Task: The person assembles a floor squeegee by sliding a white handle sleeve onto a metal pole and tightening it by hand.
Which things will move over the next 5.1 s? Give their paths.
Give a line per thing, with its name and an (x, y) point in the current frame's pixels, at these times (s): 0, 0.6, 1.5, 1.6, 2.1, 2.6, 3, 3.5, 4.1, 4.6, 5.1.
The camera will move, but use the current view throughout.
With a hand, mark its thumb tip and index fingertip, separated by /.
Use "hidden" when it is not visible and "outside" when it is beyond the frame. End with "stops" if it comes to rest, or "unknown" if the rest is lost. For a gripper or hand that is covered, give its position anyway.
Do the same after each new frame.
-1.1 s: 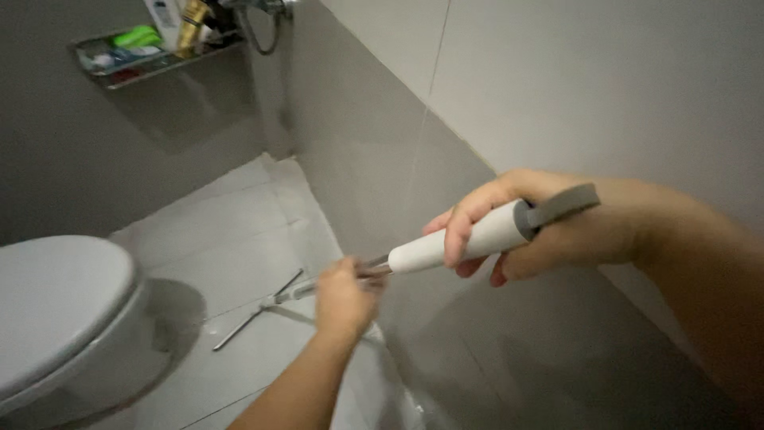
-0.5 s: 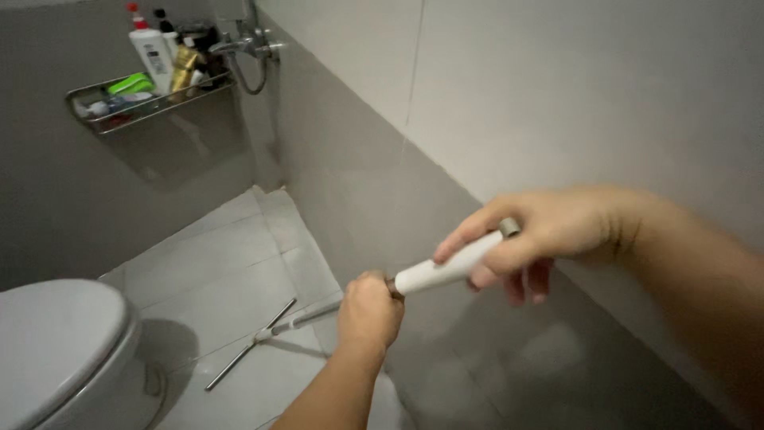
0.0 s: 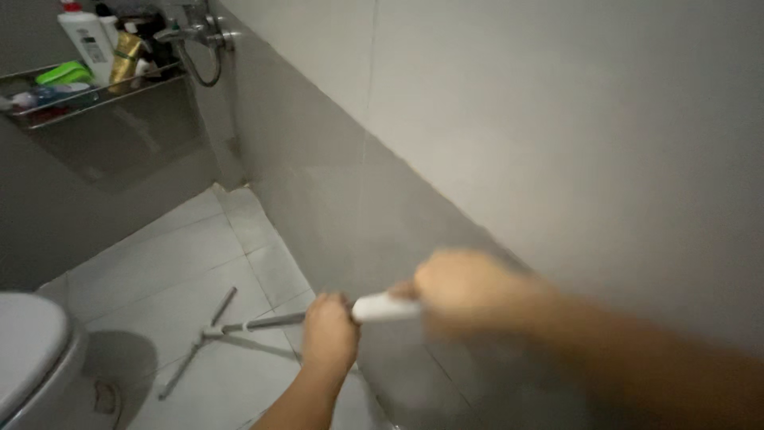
floor squeegee with metal pole and white handle: (356, 311) (204, 295) (115, 215) (106, 213) (165, 135) (167, 141) (66, 183) (68, 152) (131, 75) (21, 144) outside
left hand: (355, 321)/(350, 311) (276, 304)/(263, 290) (181, 220)/(164, 212) (173, 221)/(158, 218) (222, 116)/(217, 120) (222, 131)/(216, 137) (127, 184)/(121, 184) (128, 147)/(126, 146) (140, 94)/(135, 88) (69, 144)/(68, 139) (6, 142)/(2, 141)
right hand: (441, 317)/(397, 299) (308, 286)/(268, 282) (193, 186)/(168, 192) (186, 182)/(157, 186) (250, 59)/(237, 62) (244, 84)/(226, 86) (154, 130)/(127, 138) (145, 85)/(118, 90) (157, 31)/(145, 34) (88, 84)/(72, 84) (36, 84)/(23, 89)

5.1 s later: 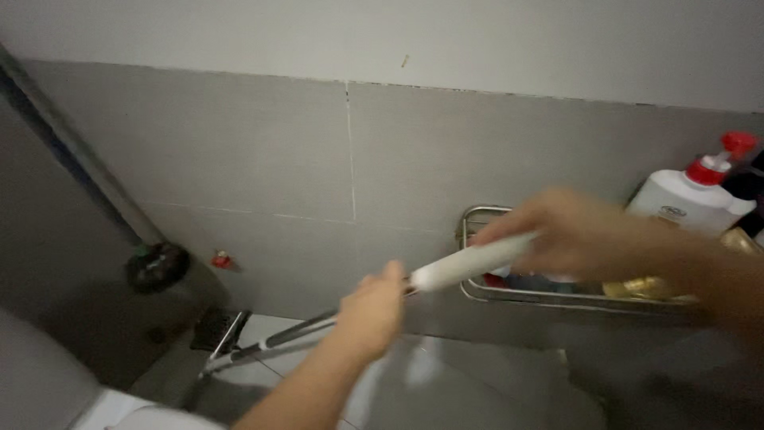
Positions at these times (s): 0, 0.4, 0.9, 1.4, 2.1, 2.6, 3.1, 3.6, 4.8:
floor squeegee with metal pole and white handle: (328, 319) (364, 307) (368, 199) (342, 117) outside hidden hidden hidden hidden
left hand: (394, 299)/(391, 288) (419, 295)/(423, 281) (370, 231)/(351, 227) (391, 179)/(393, 201) outside unknown
right hand: (509, 274)/(479, 252) (538, 270)/(507, 246) (423, 96)/(413, 91) (329, 139)/(314, 133) unknown

